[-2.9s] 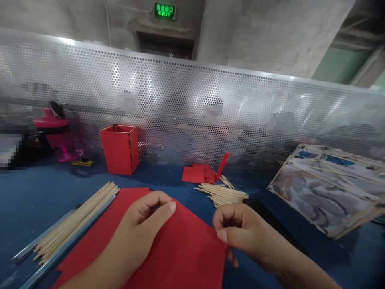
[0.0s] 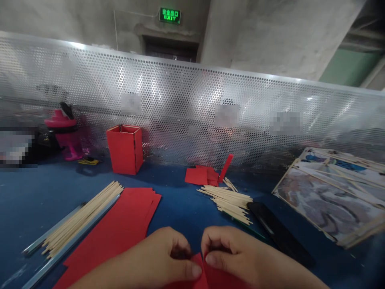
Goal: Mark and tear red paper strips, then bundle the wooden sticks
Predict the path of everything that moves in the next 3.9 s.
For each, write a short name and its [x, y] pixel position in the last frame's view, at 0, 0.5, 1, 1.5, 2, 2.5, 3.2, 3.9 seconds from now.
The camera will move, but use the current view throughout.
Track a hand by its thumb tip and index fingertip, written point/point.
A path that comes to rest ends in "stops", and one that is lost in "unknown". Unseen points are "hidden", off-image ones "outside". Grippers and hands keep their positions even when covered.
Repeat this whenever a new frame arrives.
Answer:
red paper sheet: [202, 275] [196, 272] [192, 268] [194, 265] [186, 270] [179, 276] [179, 277] [201, 280]
left hand: [202, 268]/[193, 266] [195, 253]/[186, 262] [193, 237]/[179, 246] [188, 233]/[176, 231] [157, 235]/[156, 247] [153, 234]/[148, 247] [156, 233]/[153, 246] [156, 254]/[155, 236]
right hand: [207, 264]/[207, 265] [204, 264]/[224, 263] [202, 245]/[218, 255] [206, 239]/[221, 247] [202, 247]/[212, 259] [205, 262]/[222, 273] [203, 264]/[221, 277] [206, 252]/[221, 267]

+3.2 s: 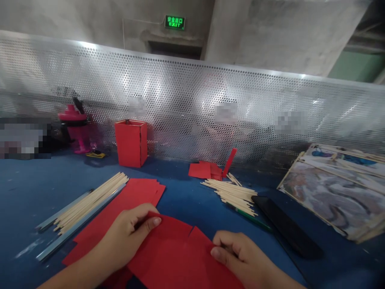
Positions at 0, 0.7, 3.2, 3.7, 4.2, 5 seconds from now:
red paper sheet: [183, 257] [206, 261] hidden hidden [190, 240] [196, 253]
small red paper piece: hidden [159, 228] [201, 171] [202, 166] [210, 169] [210, 169]
left hand: [161, 215]/[158, 228] [162, 229]/[160, 218] unknown
right hand: [207, 246]/[225, 260] [211, 234]/[226, 251] [206, 165]/[208, 163] [201, 164]/[202, 158] [195, 224]/[197, 223] [194, 233]/[199, 240]

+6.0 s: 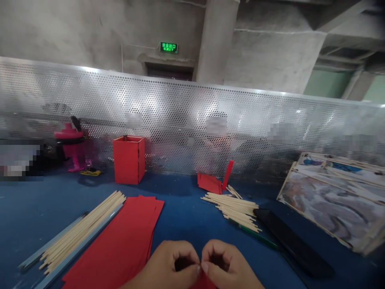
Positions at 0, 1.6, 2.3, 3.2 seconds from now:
red paper sheet: [203, 281] [202, 271] [199, 262] [202, 259]
left hand: [196, 270]/[198, 277] [191, 226]/[189, 237] [188, 227]/[197, 223] [188, 237]/[185, 241]
right hand: [200, 266]/[206, 269] [208, 258]/[197, 271] [207, 257]/[199, 229] [208, 244]/[198, 237]

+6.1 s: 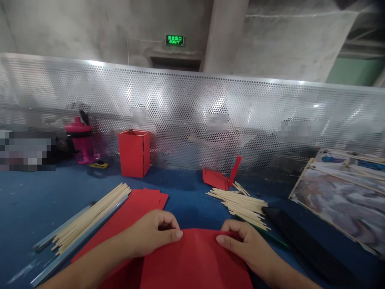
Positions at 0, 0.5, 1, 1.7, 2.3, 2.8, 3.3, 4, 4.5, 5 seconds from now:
red paper sheet: [196, 261] [197, 263] [197, 265] [197, 262] [194, 252] [194, 250] [194, 250] [194, 248] [197, 246] [200, 246]
left hand: [185, 235]/[176, 240] [186, 237]/[176, 241] [184, 233]/[176, 239] [183, 226]/[175, 230] [180, 226]/[179, 225] [180, 222]/[181, 208] [181, 222]/[180, 206] [178, 219]/[176, 195] [179, 231]/[182, 220] [178, 233]/[182, 221]
right hand: [214, 235]/[225, 244] [214, 234]/[225, 245] [213, 235]/[226, 246] [216, 225]/[227, 236] [219, 217]/[228, 228] [224, 217]/[216, 212] [223, 216]/[216, 212] [223, 218]/[213, 207] [221, 220]/[213, 212] [222, 219]/[215, 214]

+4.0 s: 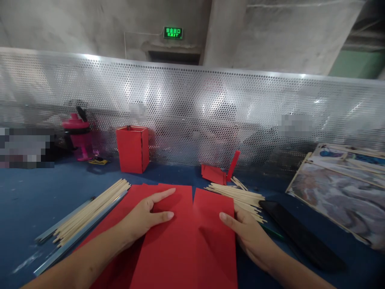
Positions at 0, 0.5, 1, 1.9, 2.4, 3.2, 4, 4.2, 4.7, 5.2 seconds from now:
red paper sheet: [191, 239] [195, 238] [197, 237] [198, 231] [197, 228] [194, 217] [196, 213] [196, 213] [196, 214] [193, 210]
left hand: [176, 212]/[174, 190] [176, 223]/[181, 213] [176, 225]/[180, 214] [173, 223]/[178, 212] [173, 220]/[177, 209] [173, 219]/[178, 207] [174, 218]/[179, 200] [174, 220]/[179, 202] [174, 218]/[178, 201] [174, 219]/[177, 213]
right hand: [219, 211]/[211, 200] [218, 213]/[210, 205] [218, 212]/[212, 208] [217, 215]/[209, 210] [218, 214]/[211, 207] [219, 211]/[211, 209] [221, 207]/[214, 205] [221, 207]/[214, 204] [222, 207]/[214, 203] [218, 211]/[211, 205]

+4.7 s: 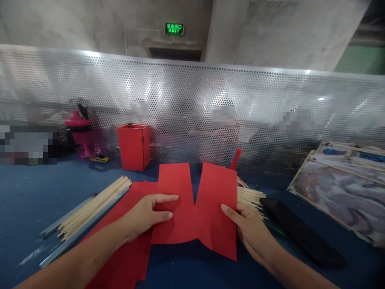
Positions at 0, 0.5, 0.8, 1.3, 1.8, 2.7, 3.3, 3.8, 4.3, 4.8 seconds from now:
red paper sheet: [197, 210] [194, 206] [198, 205] [202, 205] [203, 203] [207, 203] [216, 209] [232, 206] [208, 214] [215, 236]
red paper strip: hidden hidden hidden hidden hidden hidden hidden [179, 202] [180, 217] [188, 225]
left hand: [175, 214]/[180, 198] [175, 215]/[179, 209] [175, 216]/[180, 202] [175, 215]/[180, 200] [174, 214]/[179, 198] [175, 215]/[179, 207] [177, 219]/[182, 204] [177, 215]/[180, 200] [191, 247]/[184, 188] [160, 202]/[146, 203]
right hand: [223, 203]/[215, 199] [219, 208]/[212, 202] [222, 204]/[215, 196] [222, 203]/[216, 195] [223, 202]/[218, 194] [223, 202]/[216, 196] [226, 203]/[227, 210] [230, 202]/[227, 203] [218, 208]/[209, 207] [214, 215]/[207, 212]

